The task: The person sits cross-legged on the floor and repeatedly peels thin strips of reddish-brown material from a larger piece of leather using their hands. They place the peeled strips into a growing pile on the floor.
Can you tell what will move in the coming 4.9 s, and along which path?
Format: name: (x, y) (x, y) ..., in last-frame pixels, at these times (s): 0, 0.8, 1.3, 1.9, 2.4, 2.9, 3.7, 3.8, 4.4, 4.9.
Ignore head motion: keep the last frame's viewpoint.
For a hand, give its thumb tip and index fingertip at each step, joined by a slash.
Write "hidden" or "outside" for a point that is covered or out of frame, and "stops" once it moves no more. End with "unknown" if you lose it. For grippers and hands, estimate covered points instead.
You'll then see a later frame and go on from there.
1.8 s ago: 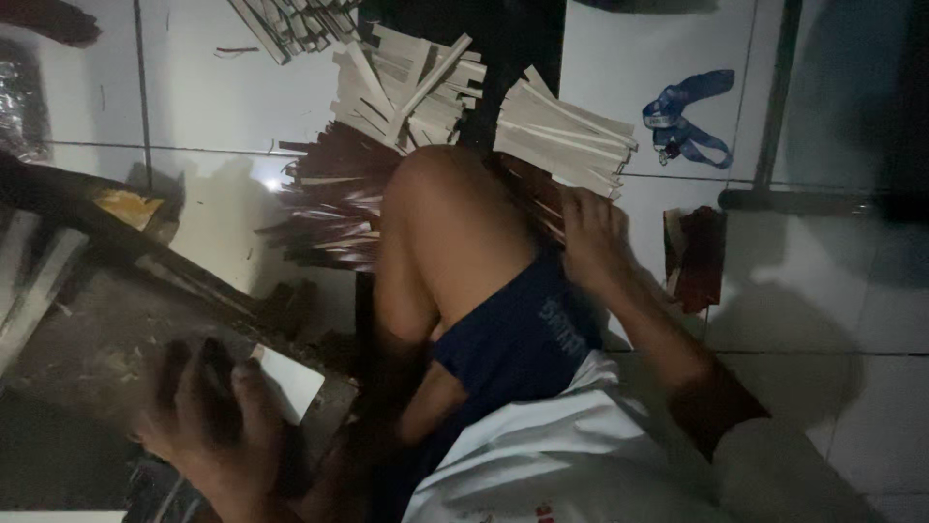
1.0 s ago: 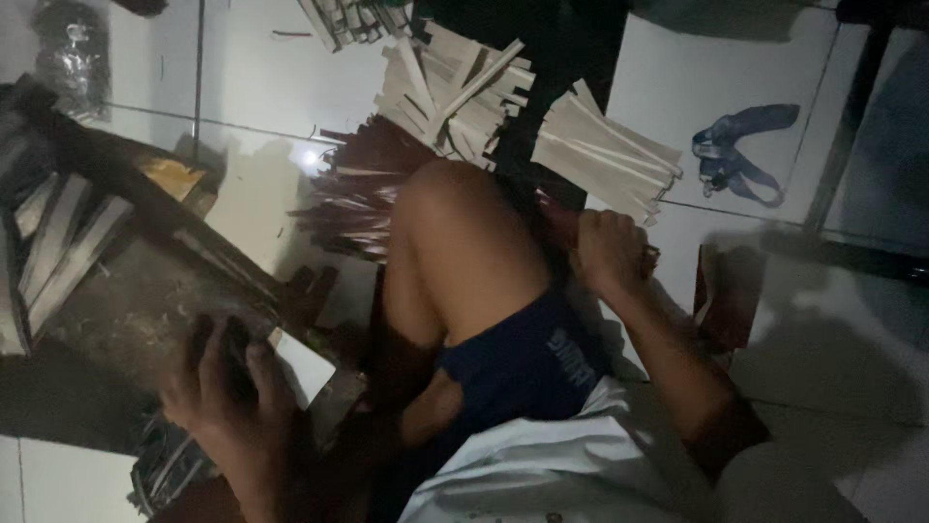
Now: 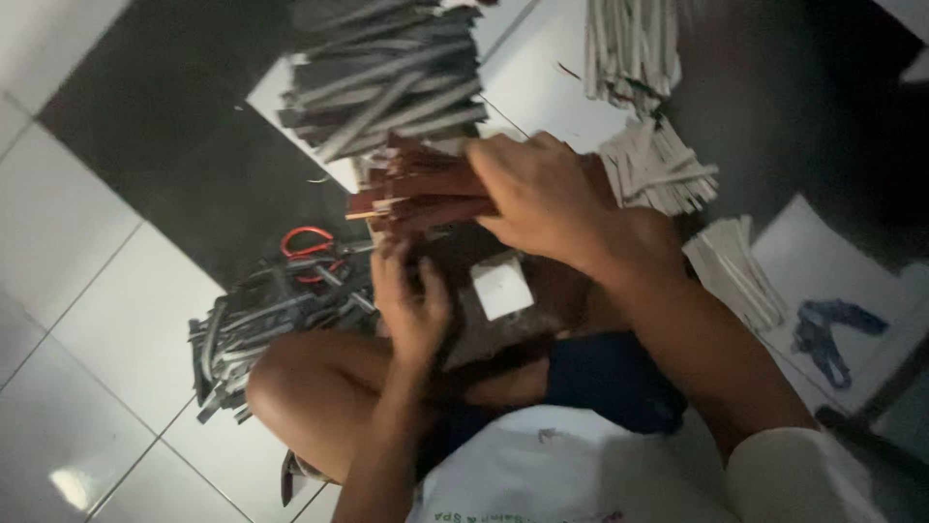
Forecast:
bundle of reddish-brown leather strips: (450, 189) (407, 156) stops
dark gray backing strip 1: hidden hidden (412, 128) (466, 272) (457, 273) (430, 269) (428, 270) (428, 269) (422, 270) hidden
reddish-brown leather strip 1: hidden hidden hidden hidden (419, 196) (447, 259) (434, 261) (433, 260) stops
left hand: (422, 258)/(410, 238) (423, 256)/(417, 243) (438, 244)/(419, 212) (432, 266)/(399, 243) (401, 268)/(380, 249) (392, 266)/(384, 254) (400, 253)/(387, 251) (400, 253)/(388, 251) (389, 263)/(384, 247) (376, 296)/(388, 250)
right hand: (478, 214)/(479, 160) (441, 90)/(430, 55) (485, 134)/(481, 121) (392, 180)/(375, 156) (436, 204)/(432, 189) (448, 258)/(452, 258) (439, 261)/(447, 260) stops

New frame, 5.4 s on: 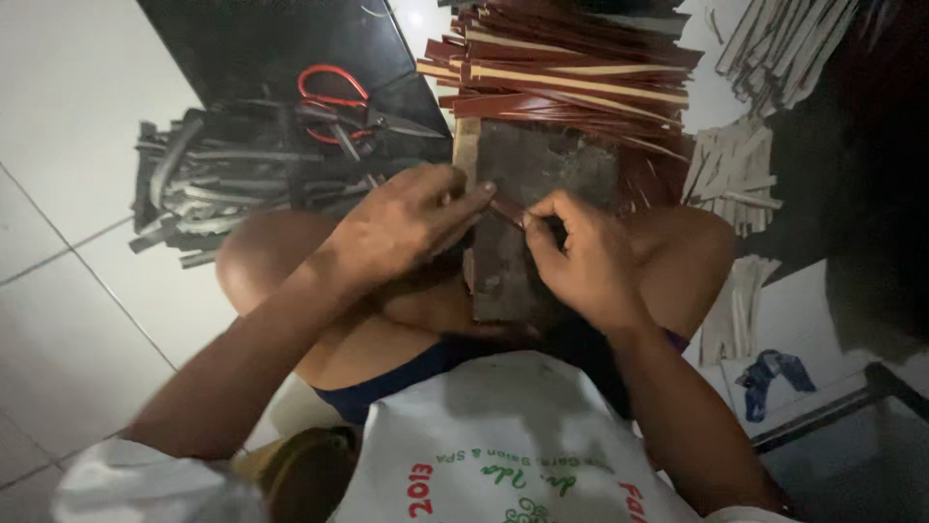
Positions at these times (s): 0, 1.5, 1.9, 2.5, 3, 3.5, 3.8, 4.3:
reddish-brown leather strip 1: (517, 215) (545, 234) (545, 236) (516, 215) (525, 216) (522, 216) (517, 215) (524, 223)
left hand: (461, 219)/(486, 178) (500, 203)/(486, 160) (497, 223)/(524, 210) (491, 259)/(512, 213) (490, 251)/(516, 209) (512, 252)/(538, 221) (539, 272)/(563, 235) (544, 276)/(577, 244)
right hand: (526, 219)/(534, 214) (562, 240)/(575, 236) (562, 242)/(576, 238) (524, 214)/(547, 205) (581, 243)/(593, 239) (581, 245)/(590, 243) (581, 250)/(596, 248) (608, 264)/(603, 259)

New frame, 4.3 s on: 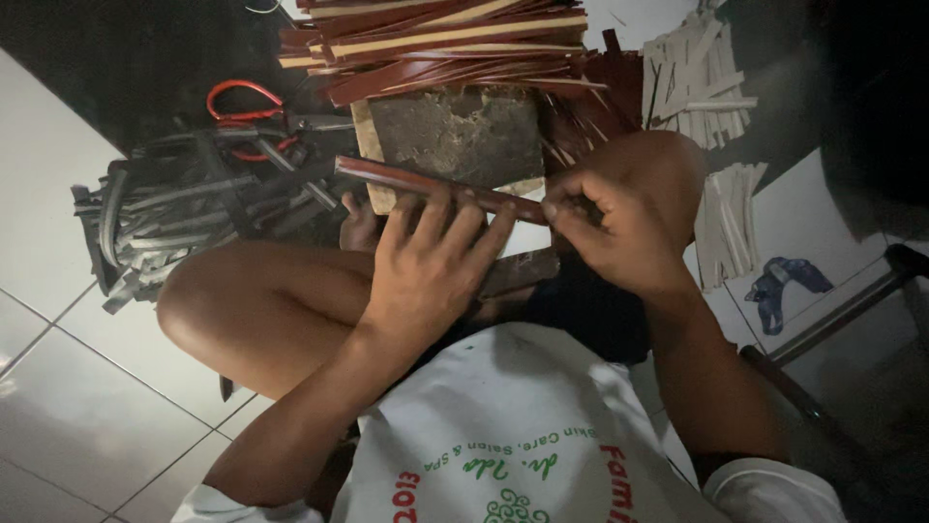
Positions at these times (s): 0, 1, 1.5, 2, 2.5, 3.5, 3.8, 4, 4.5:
reddish-brown leather strip 1: (447, 190) (439, 190) (452, 199) (480, 218) (522, 248) outside outside stops
left hand: (479, 243)/(504, 201) (466, 244)/(478, 196) (488, 278)/(478, 246) (531, 277)/(523, 257) (501, 216)/(498, 218) (469, 217)/(470, 209) (395, 218)/(403, 210) (429, 206)/(428, 195) (429, 219)/(424, 209)
right hand: (554, 211)/(549, 207) (529, 208)/(550, 180) (525, 230)/(542, 205) (561, 282)/(552, 266) (565, 307)/(561, 307) outside (655, 68)/(648, 61) (643, 94)/(644, 88) outside

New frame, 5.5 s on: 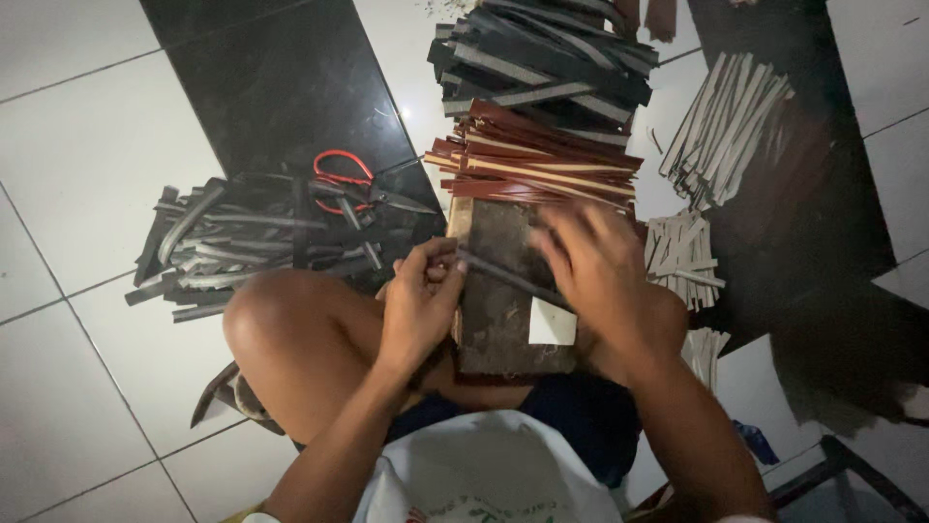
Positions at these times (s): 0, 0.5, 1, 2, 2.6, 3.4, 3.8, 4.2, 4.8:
dark gray backing strip 2: (514, 279) (534, 293) (486, 269) (492, 281) hidden hidden hidden hidden hidden
reddish-brown leather strip 2: hidden (536, 188) (529, 288) (507, 283) (525, 293) (519, 292) (517, 292) (520, 294) (507, 287)
left hand: (462, 264)/(452, 242) (469, 270)/(464, 254) (466, 271)/(463, 257) (476, 266)/(459, 258) (472, 287)/(490, 271) (497, 315)/(505, 279) (494, 319)/(507, 284) (498, 322)/(517, 288) (520, 333)/(533, 295)
right hand: (533, 237)/(546, 209) (538, 191)/(549, 181) (531, 289)/(531, 276) (516, 283)/(518, 274) (544, 302)/(563, 297) (528, 298)/(547, 287) (534, 303)/(558, 295) (563, 314)/(573, 309) (553, 308)/(562, 304)

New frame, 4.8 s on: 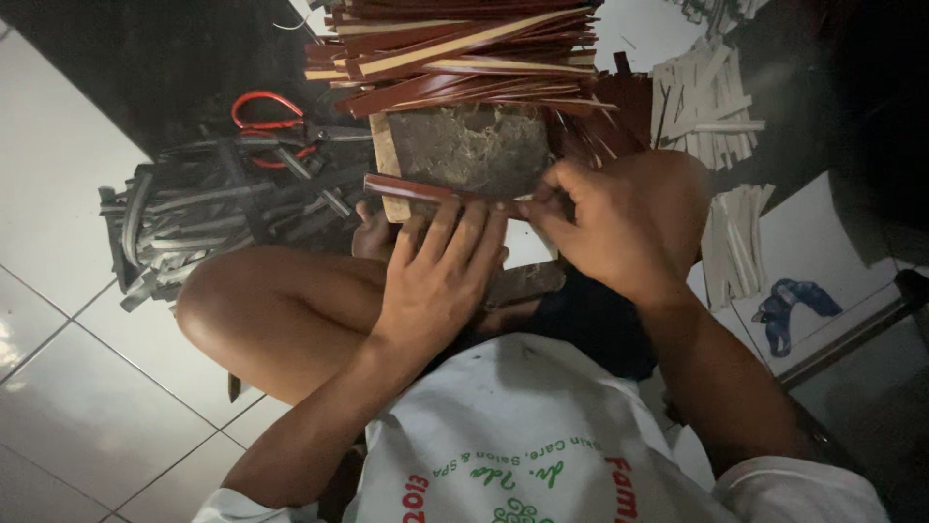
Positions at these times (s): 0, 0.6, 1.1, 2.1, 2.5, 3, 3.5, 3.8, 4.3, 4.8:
reddish-brown leather strip 2: (467, 199) (468, 202) (473, 201) (470, 217) (513, 259) (541, 270) (574, 220) (568, 224) outside outside
left hand: (493, 251)/(496, 204) (507, 247)/(515, 206) (498, 251)/(517, 207) (518, 267)/(519, 261) (496, 230)/(492, 238) (484, 179)/(496, 187) (597, 252)/(589, 229) (549, 178)/(519, 131) (401, 165)/(411, 167) (337, 221)/(346, 209)
right hand: (532, 210)/(543, 201) (553, 218)/(555, 211) (551, 246)/(551, 222) (549, 289)/(541, 278) (579, 323)/(574, 323) (597, 332)/(590, 335) (596, 297)/(586, 291) (600, 304)/(590, 306) (720, 89)/(705, 81) (674, 15)/outside

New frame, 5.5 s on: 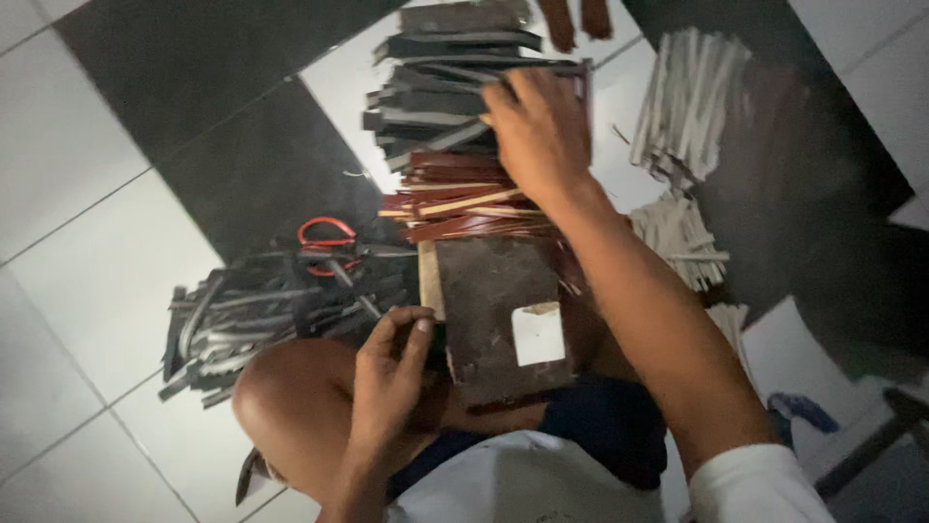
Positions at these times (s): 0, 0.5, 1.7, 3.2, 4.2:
dark gray backing strip 3: hidden (490, 278) (508, 325) (478, 322) hidden
reddish-brown leather strip 3: hidden hidden (529, 260) (494, 321) (504, 328)
left hand: (423, 326)/(431, 319) (424, 321)/(420, 299) (449, 319)/(440, 303) (463, 312)/(441, 306) (461, 341)/(478, 322)
right hand: (488, 113)/(488, 94) (524, 302)/(511, 282) (543, 290)/(553, 276) (503, 324)/(505, 316) (527, 333)/(537, 327)

